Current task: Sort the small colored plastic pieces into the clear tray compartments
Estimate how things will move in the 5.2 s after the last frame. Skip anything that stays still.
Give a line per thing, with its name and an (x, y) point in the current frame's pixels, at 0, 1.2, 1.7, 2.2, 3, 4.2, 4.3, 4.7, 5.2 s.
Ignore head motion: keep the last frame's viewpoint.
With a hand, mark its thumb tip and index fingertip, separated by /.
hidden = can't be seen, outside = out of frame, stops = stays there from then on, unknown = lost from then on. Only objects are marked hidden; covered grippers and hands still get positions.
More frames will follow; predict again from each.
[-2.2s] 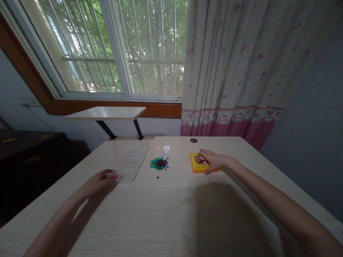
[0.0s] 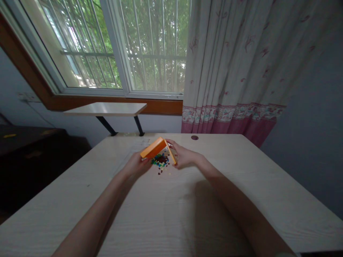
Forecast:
yellow-orange hinged plastic case: (157, 148) (154, 151) hidden hidden (105, 202) (105, 202) (105, 202) (105, 202) (104, 193)
pile of small colored plastic pieces: (161, 161) hidden (157, 161) (153, 161) hidden (159, 160) stops
left hand: (151, 157)/(154, 152) (144, 150)/(142, 146) unknown
right hand: (174, 166)/(166, 140) (157, 172)/(162, 140) (153, 175)/(160, 148) (148, 169)/(147, 158) unknown

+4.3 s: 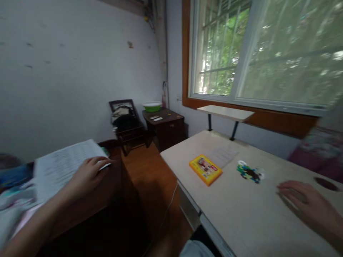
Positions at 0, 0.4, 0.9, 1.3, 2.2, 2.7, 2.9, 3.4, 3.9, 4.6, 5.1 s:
yellow-orange hinged plastic case: (205, 169) (205, 169) (205, 163) stops
left hand: (108, 169)/(114, 163) (231, 174)/(237, 170) (220, 172)/(216, 163) (222, 170)/(219, 163) (314, 227)/(307, 205) (317, 240)/(309, 210) unknown
right hand: (285, 193)/(283, 192) (281, 178)/(270, 171) (259, 170)/(253, 167) (259, 169)/(252, 166) outside outside unknown

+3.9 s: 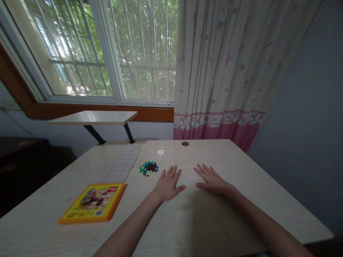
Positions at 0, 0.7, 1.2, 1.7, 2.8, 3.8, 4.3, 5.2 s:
pile of small colored plastic pieces: (149, 168) (149, 168) (149, 168) (149, 168) (149, 168) (149, 168) (152, 168) (164, 174)

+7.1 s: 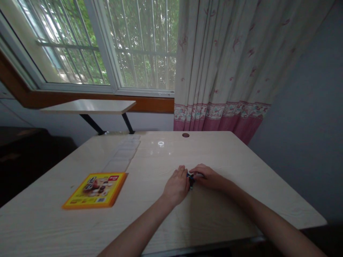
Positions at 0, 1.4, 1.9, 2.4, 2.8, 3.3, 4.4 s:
yellow-orange hinged plastic case: (97, 190) (97, 191) (101, 190) (95, 189) (157, 159) (161, 156) (159, 156)
left hand: (187, 178)/(189, 172) (123, 166)/(117, 163) (95, 184)/(82, 196) (89, 176)/(83, 171) (153, 151)/(148, 148) unknown
right hand: (194, 179)/(190, 174) (193, 179)/(189, 173) (189, 173)/(184, 171) (190, 173)/(185, 172) (183, 166)/(181, 152) (170, 166)/(168, 148) (170, 156)/(169, 148)

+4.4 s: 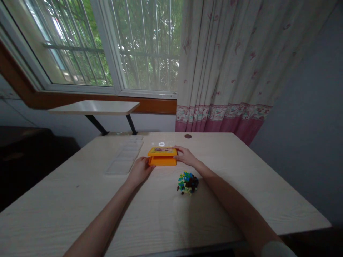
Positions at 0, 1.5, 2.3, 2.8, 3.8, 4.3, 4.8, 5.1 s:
clear hinged plastic box: (118, 168) (118, 168) (118, 165) (127, 154) (174, 156) (172, 157) stops
left hand: (154, 165)/(152, 161) (146, 166)/(145, 167) (128, 163)/(113, 159) (133, 156)/(123, 149) (174, 158)/(166, 149) (176, 162)/(169, 148) stops
right hand: (173, 157)/(172, 148) (169, 145)/(171, 147) (179, 149)/(178, 150) (184, 156)/(182, 154) (181, 163)/(179, 153) (178, 166)/(175, 157) stops

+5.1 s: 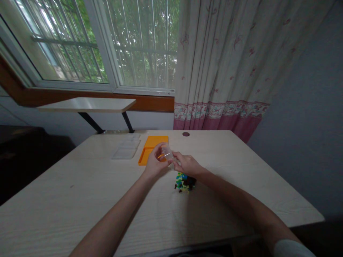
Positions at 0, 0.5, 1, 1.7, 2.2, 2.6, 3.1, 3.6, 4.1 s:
clear hinged plastic box: (168, 155) (177, 158) (172, 150) (178, 152) (175, 153) stops
clear hinged plastic box: (124, 152) (124, 152) (124, 152) (124, 152) (124, 152) (124, 152) (124, 152) (140, 151) (165, 150)
left hand: (173, 159)/(166, 145) (168, 160)/(170, 146) (168, 154)/(161, 146) (166, 165)/(167, 157) (165, 164)/(168, 162) (165, 159)/(165, 156) (130, 149)/(112, 153) unknown
right hand: (174, 163)/(171, 155) (186, 142)/(180, 144) (182, 154)/(182, 140) (186, 162)/(186, 140) (182, 166)/(184, 143) (182, 166)/(186, 142) (183, 159)/(186, 142) (186, 151)/(188, 139) (174, 166)/(175, 145)

